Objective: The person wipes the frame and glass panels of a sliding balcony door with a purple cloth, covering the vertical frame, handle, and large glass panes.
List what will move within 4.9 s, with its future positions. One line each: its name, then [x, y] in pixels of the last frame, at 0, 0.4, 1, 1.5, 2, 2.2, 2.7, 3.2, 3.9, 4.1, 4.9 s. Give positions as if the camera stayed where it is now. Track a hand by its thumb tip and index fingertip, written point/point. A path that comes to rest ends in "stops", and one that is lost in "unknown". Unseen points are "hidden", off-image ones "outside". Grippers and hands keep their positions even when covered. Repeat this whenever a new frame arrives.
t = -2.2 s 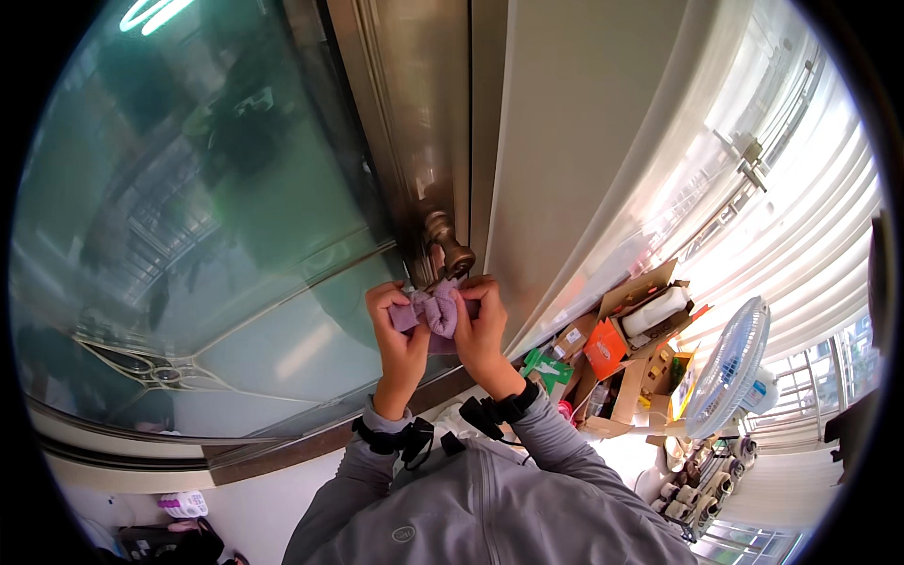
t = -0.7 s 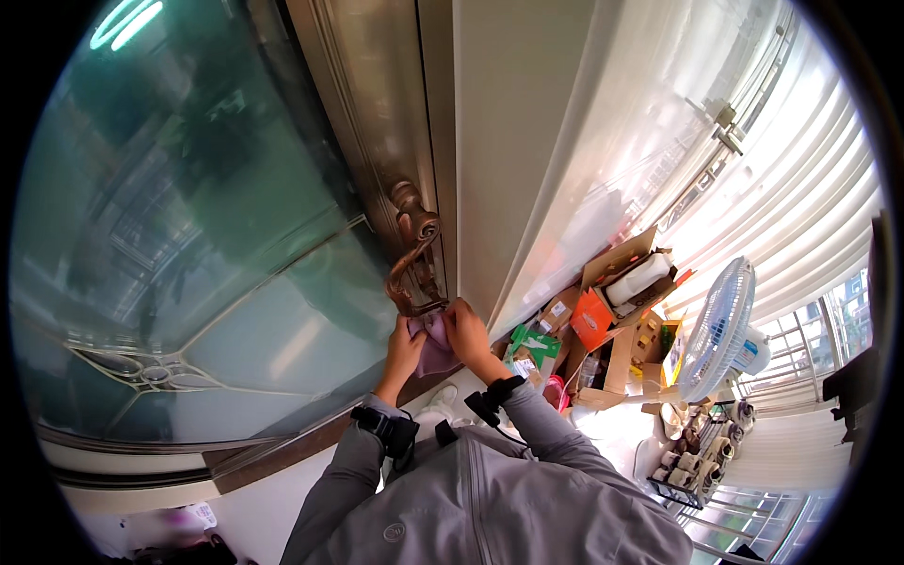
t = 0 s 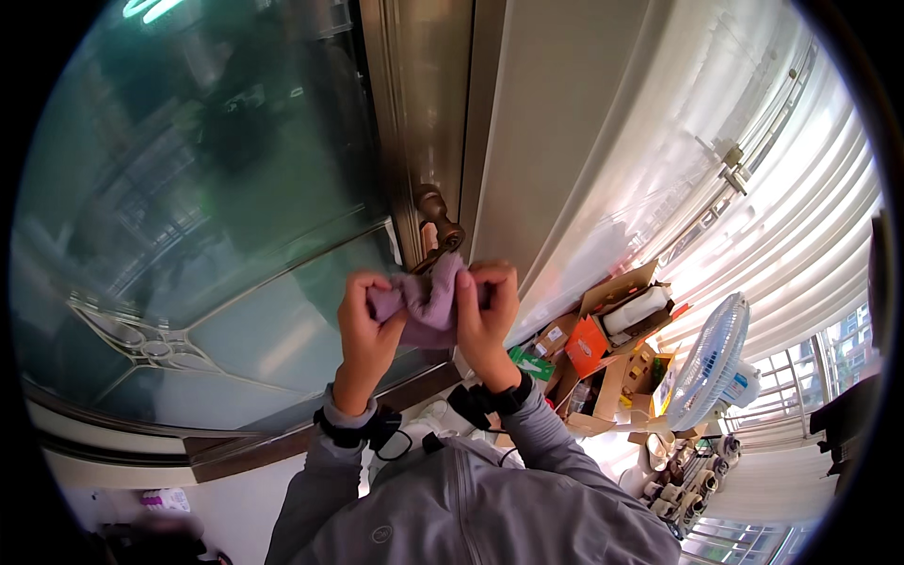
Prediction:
purple cloth: [427, 301] [418, 300] [425, 336] [457, 379] [454, 369] [457, 373] [466, 337] [461, 265] [452, 269] [444, 287] [484, 379]
left hand: [406, 300]/[387, 280] [406, 299]/[386, 288] [421, 332]/[402, 320] [446, 374]/[445, 362] [428, 382]/[423, 357] [423, 389]/[427, 363] [419, 359]/[425, 322] [475, 302]/[458, 264] [481, 313]/[453, 271] [480, 319]/[459, 281] [466, 390]/[458, 377]
right hand: [455, 270]/[468, 275] [436, 277]/[445, 279] [438, 319]/[446, 318] [471, 364]/[474, 351] [483, 360]/[486, 349] [487, 355]/[493, 343] [497, 333]/[500, 327] [467, 267]/[470, 251] [456, 266]/[462, 254] [447, 283]/[458, 277] [510, 385]/[510, 375]

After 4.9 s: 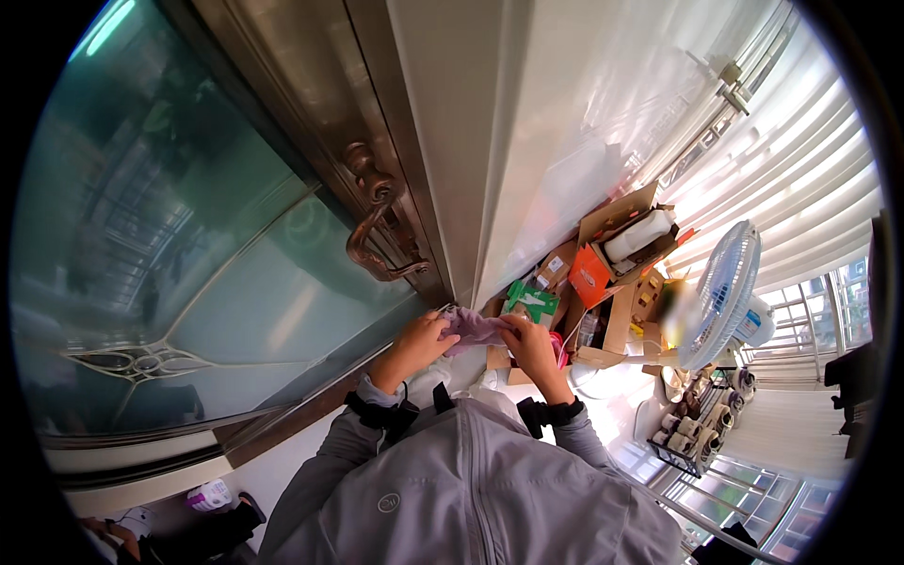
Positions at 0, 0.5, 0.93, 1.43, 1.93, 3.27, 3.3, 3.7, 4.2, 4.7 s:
purple cloth: [475, 328] [476, 373] [396, 370] [178, 340] [236, 252] [357, 226] [363, 227] [303, 319] [170, 397] [133, 427]
left hand: [456, 341]/[447, 328] [465, 397]/[452, 384] [379, 401]/[373, 382] [190, 417]/[166, 385] [249, 358]/[210, 290] [344, 304]/[329, 270] [352, 301]/[340, 267] [290, 364]/[281, 342] [191, 430]/[172, 421] [147, 450]/[131, 442]
right hand: [503, 332]/[502, 321] [501, 371]/[497, 368] [432, 372]/[431, 364] [183, 372]/[179, 346] [232, 283]/[243, 244] [339, 274]/[352, 247] [352, 271]/[368, 245] [291, 348]/[291, 324] [186, 411]/[168, 399] [148, 440]/[136, 413]

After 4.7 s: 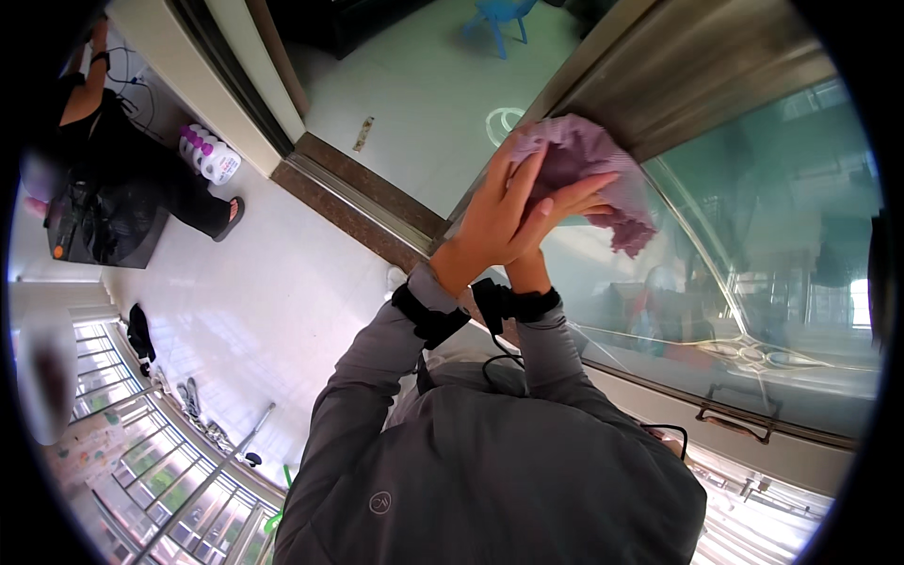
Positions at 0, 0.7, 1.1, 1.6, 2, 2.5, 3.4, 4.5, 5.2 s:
purple cloth: [586, 167] [573, 195] [574, 101] [477, 145] [528, 22] outside [716, 145] [681, 265] [711, 315]
left hand: [547, 205]/[537, 141] [511, 202]/[541, 181] [520, 83]/[551, 60] [470, 128]/[499, 139] [519, 32]/[532, 20] outside [701, 170]/[760, 182] [679, 274]/[712, 290] [702, 315]/[727, 335]
right hand: [507, 165]/[600, 171] [577, 170]/[648, 197] [565, 99]/[599, 163] [514, 138]/[518, 146] [578, 44]/[583, 68] [600, 13]/outside [674, 130]/[715, 92] [659, 249]/[678, 241] [707, 302]/[719, 304]

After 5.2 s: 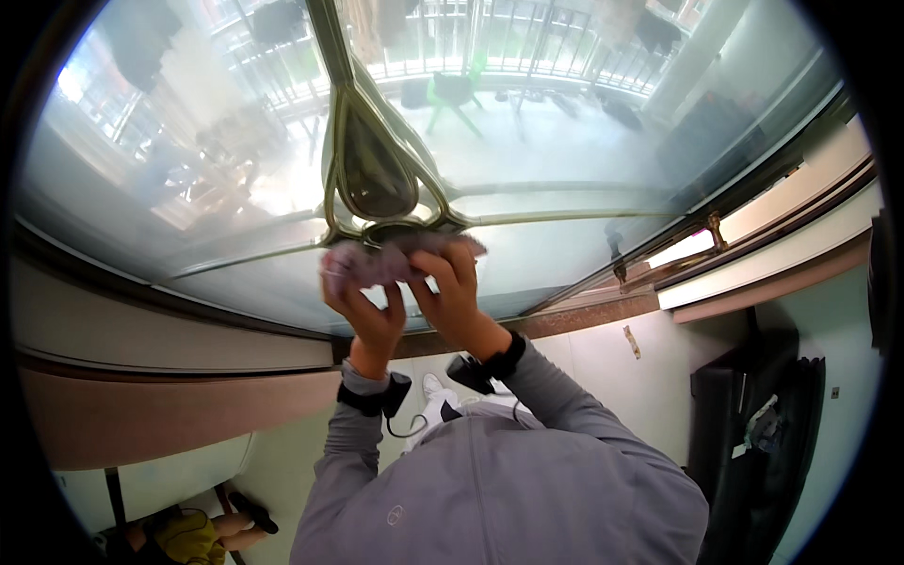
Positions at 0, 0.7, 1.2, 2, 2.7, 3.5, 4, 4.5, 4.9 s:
purple cloth: [395, 260] [646, 254] [668, 246] [702, 251] [314, 288] [418, 264] [468, 256] [492, 254] [501, 248]
sliding glass door panel with bronze frame: [391, 232] [391, 232] [459, 228] [549, 212] [713, 244] [713, 244] [726, 246] [694, 232] [689, 230]
left hand: [385, 276]/[345, 259] [631, 277]/[640, 231] [655, 261]/[672, 231] [681, 293]/[695, 267] [281, 287]/[261, 290] [376, 263]/[372, 247] [444, 263]/[441, 235] [467, 265]/[466, 233] [489, 275]/[490, 236]
right hand: [406, 273]/[412, 257] [634, 266]/[652, 269] [655, 260]/[666, 264] [710, 253]/[717, 250] [384, 282]/[379, 269] [466, 267]/[469, 255] [498, 266]/[502, 256] [525, 259]/[531, 251] [539, 255]/[545, 244]

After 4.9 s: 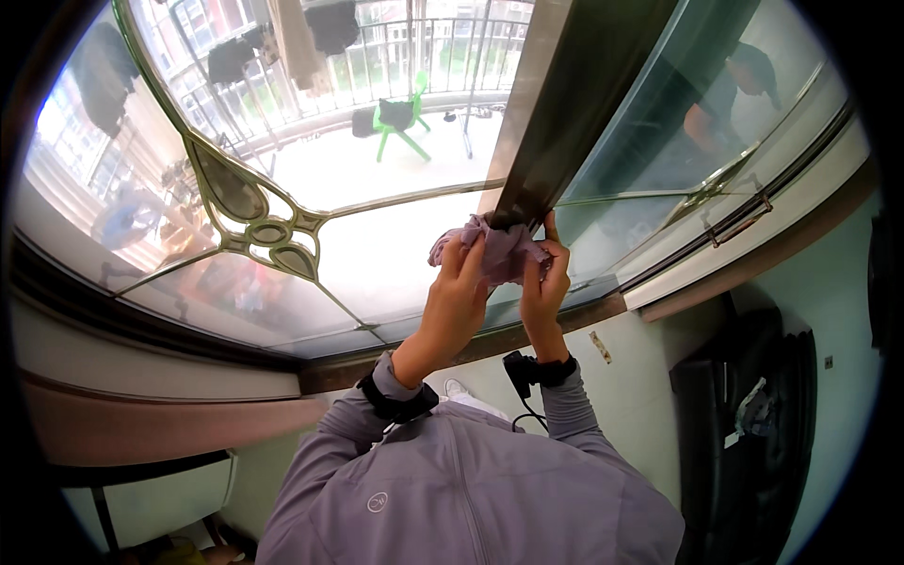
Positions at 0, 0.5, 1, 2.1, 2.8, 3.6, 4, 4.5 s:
purple cloth: [493, 250] [515, 245] [530, 240] [585, 167] [655, 82] hidden hidden hidden
sliding glass door panel with bronze frame: [705, 192] [706, 194] [702, 191] [731, 180] stops
left hand: [483, 280]/[482, 236] [505, 274]/[514, 232] [526, 272]/[532, 230] [571, 187]/[562, 149] [657, 133]/[639, 50] unknown
right hand: [533, 255]/[538, 242] [552, 253]/[555, 241] [567, 247]/[571, 236] [606, 182]/[619, 171] [682, 110]/[666, 82] unknown

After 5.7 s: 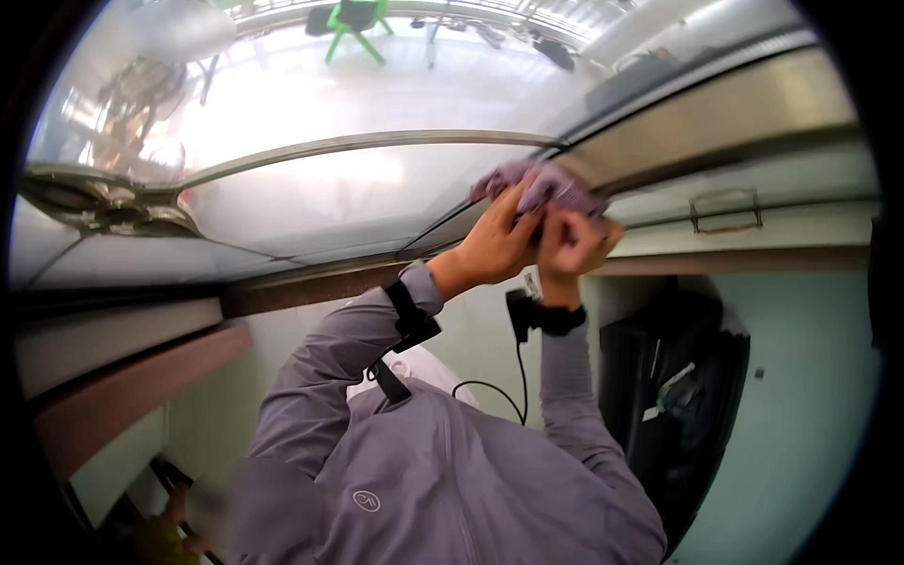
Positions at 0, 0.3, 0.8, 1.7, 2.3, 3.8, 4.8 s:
purple cloth: [544, 191] [455, 239] [501, 218] [476, 246] [340, 291] [112, 295] [52, 294]
sliding glass door panel with bronze frame: [116, 206] [116, 206] [116, 206] [116, 206] [116, 206] [194, 179] [25, 280]
left hand: [539, 236]/[547, 188] [459, 276]/[455, 233] [506, 253]/[498, 212] [472, 258]/[466, 227] [297, 317]/[301, 311] [94, 282]/[85, 279] [41, 301]/[33, 295]
right hand: [543, 195]/[563, 203] [460, 246]/[462, 239] [529, 230]/[546, 228] [495, 253]/[506, 253] [385, 287]/[399, 274] [119, 304]/[116, 288] [74, 270]/[64, 268]

